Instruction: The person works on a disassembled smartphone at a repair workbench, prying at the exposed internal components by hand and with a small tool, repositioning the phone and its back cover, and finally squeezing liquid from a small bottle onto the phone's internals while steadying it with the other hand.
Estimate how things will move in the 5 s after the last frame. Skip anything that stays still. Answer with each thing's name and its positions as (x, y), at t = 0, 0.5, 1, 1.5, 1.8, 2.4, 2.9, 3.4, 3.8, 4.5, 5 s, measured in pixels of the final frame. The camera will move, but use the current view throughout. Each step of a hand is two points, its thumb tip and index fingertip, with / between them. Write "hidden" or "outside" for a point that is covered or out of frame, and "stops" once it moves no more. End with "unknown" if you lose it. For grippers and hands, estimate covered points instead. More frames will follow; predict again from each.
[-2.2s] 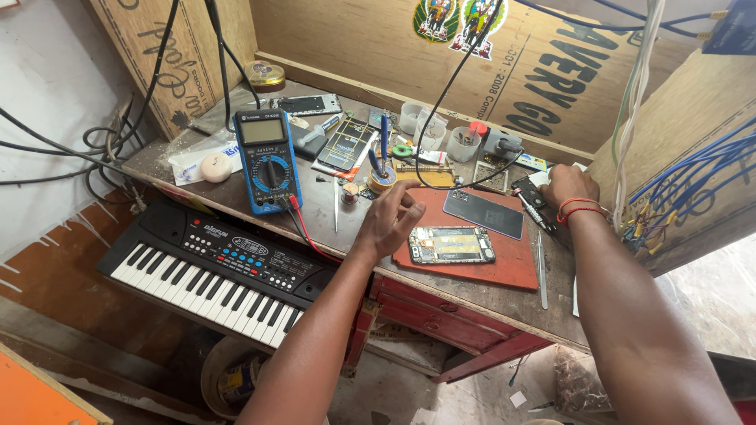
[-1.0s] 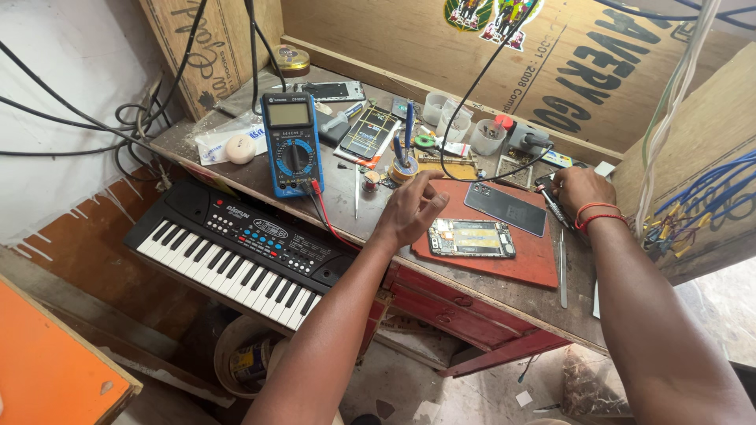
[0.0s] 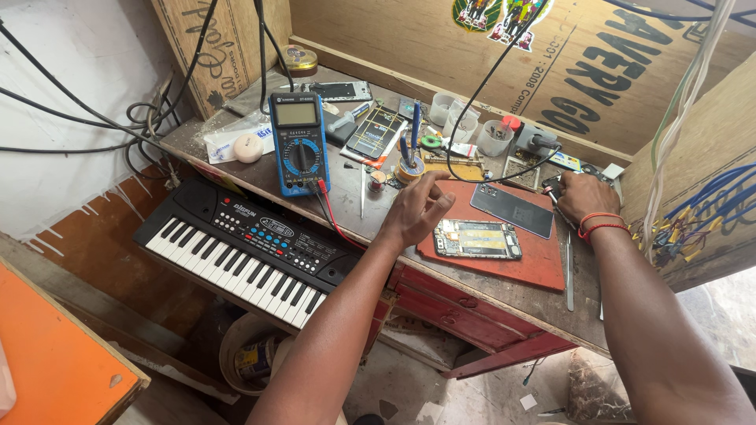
red precision screwdriver with white cap: hidden hidden (548, 266) (559, 274) (568, 271) (560, 264) (545, 260) (529, 255) (470, 253) (465, 254) (464, 258)
right hand: (564, 193)/(563, 186) (546, 225)/(542, 221) (537, 266)/(532, 261) (541, 272)/(536, 261) (550, 269)/(548, 259) (542, 263)/(540, 256) (548, 262)/(538, 256) (524, 254)/(519, 248) (467, 252)/(458, 247) stops

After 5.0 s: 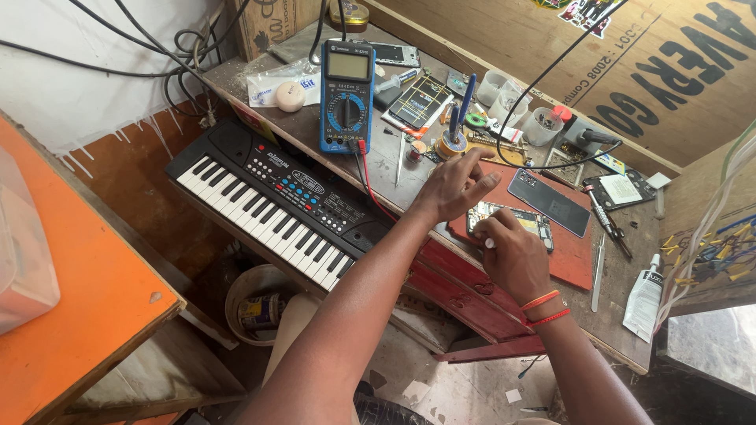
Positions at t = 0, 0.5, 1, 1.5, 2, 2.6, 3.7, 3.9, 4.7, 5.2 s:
red precision screwdriver with white cap: (489, 243) (498, 234) (494, 237) (496, 238) (494, 240) (495, 243) (494, 251) (492, 246) (481, 246) (582, 259)
right hand: (490, 242)/(479, 233) (485, 232)/(480, 229) (482, 238)/(479, 233) (492, 239)/(484, 230) (490, 240)/(481, 232) (476, 239)/(479, 235) (474, 246)/(475, 240) (470, 244)/(479, 242) (470, 243)/(480, 241) (558, 256)/(567, 246)

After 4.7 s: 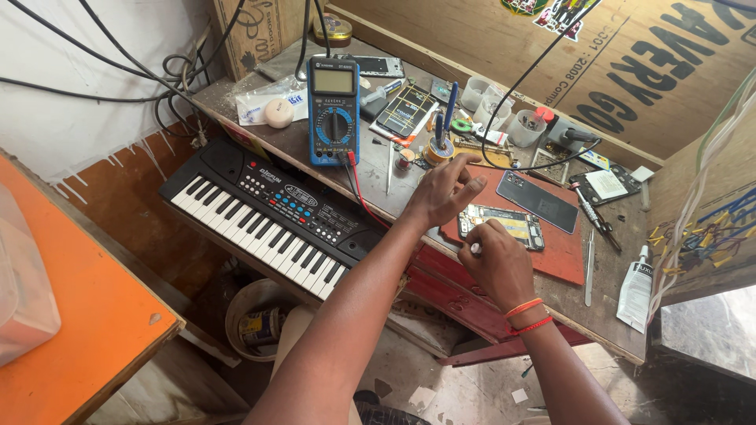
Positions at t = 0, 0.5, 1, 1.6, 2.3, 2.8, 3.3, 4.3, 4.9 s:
red precision screwdriver with white cap: (475, 248) (574, 255) (583, 262) (567, 265) (508, 249) (485, 244) (487, 242) (481, 238) (488, 234)
right hand: (464, 246)/(473, 243) (550, 253)/(559, 244) (567, 262)/(567, 251) (548, 262)/(551, 258) (492, 244)/(496, 241) (480, 244)/(477, 234) (482, 242)/(477, 234) stops

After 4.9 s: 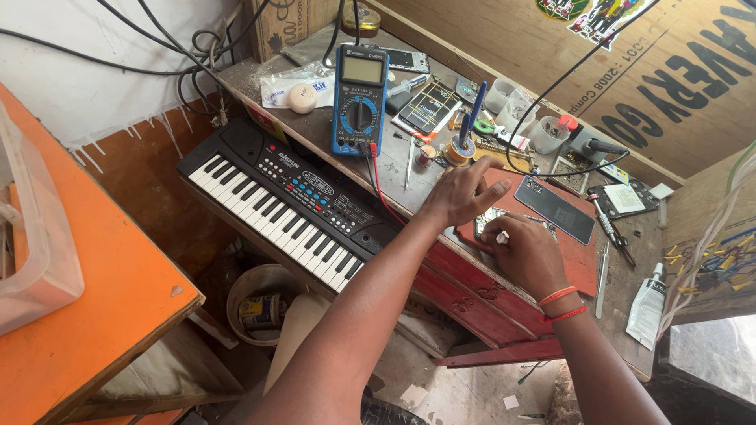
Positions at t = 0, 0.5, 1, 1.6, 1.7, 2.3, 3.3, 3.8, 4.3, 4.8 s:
red precision screwdriver with white cap: (501, 237) (506, 232) (507, 232) (510, 247) (508, 251) (494, 257) (497, 249) (494, 245) (499, 242) (505, 236)
right hand: (492, 240)/(489, 235) (487, 237)/(488, 231) (490, 237)/(489, 232) (492, 246)/(491, 240) (491, 250)/(488, 244) (486, 258)/(481, 251) (494, 248)/(491, 238) (496, 246)/(490, 240) (489, 243)/(489, 239) (487, 239)/(488, 235)

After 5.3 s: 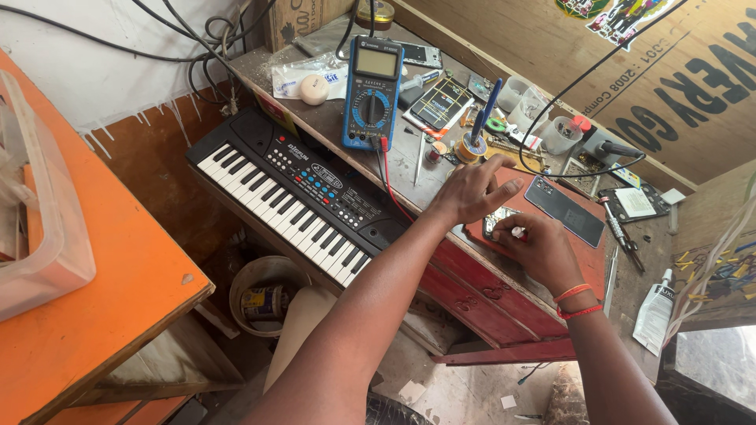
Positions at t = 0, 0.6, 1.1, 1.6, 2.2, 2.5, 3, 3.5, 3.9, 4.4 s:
red precision screwdriver with white cap: (516, 233) (560, 236) (557, 253) (542, 254) (540, 253) (540, 252) (537, 244) (523, 225) (515, 222) (516, 214)
right hand: (496, 235)/(499, 229) (553, 235)/(574, 222) (552, 253)/(591, 259) (535, 251)/(569, 261) (534, 250)/(569, 259) (534, 250)/(570, 259) (531, 245)/(565, 250) (531, 224)/(549, 217) (527, 218)/(539, 213) (518, 212)/(535, 206)

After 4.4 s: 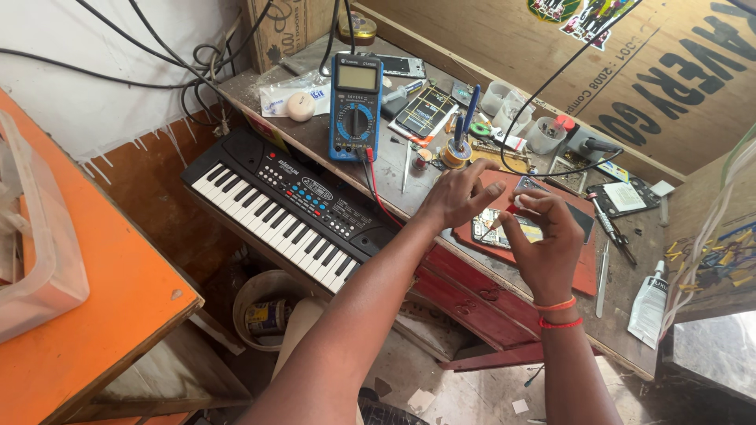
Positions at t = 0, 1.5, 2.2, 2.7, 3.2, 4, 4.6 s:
red precision screwdriver with white cap: (504, 215) (496, 215) (495, 213) (497, 215) (498, 207) (560, 213) (563, 220)
left hand: (505, 188)/(494, 166) (499, 188)/(491, 165) (495, 186)/(489, 167) (496, 186)/(488, 168) (495, 186)/(489, 167) (492, 187)/(487, 171) (493, 202)/(491, 177)
right hand: (507, 213)/(522, 206) (496, 213)/(509, 210) (492, 208)/(506, 210) (494, 215)/(509, 211) (492, 207)/(507, 209) (550, 219)/(575, 197) (558, 219)/(579, 201)

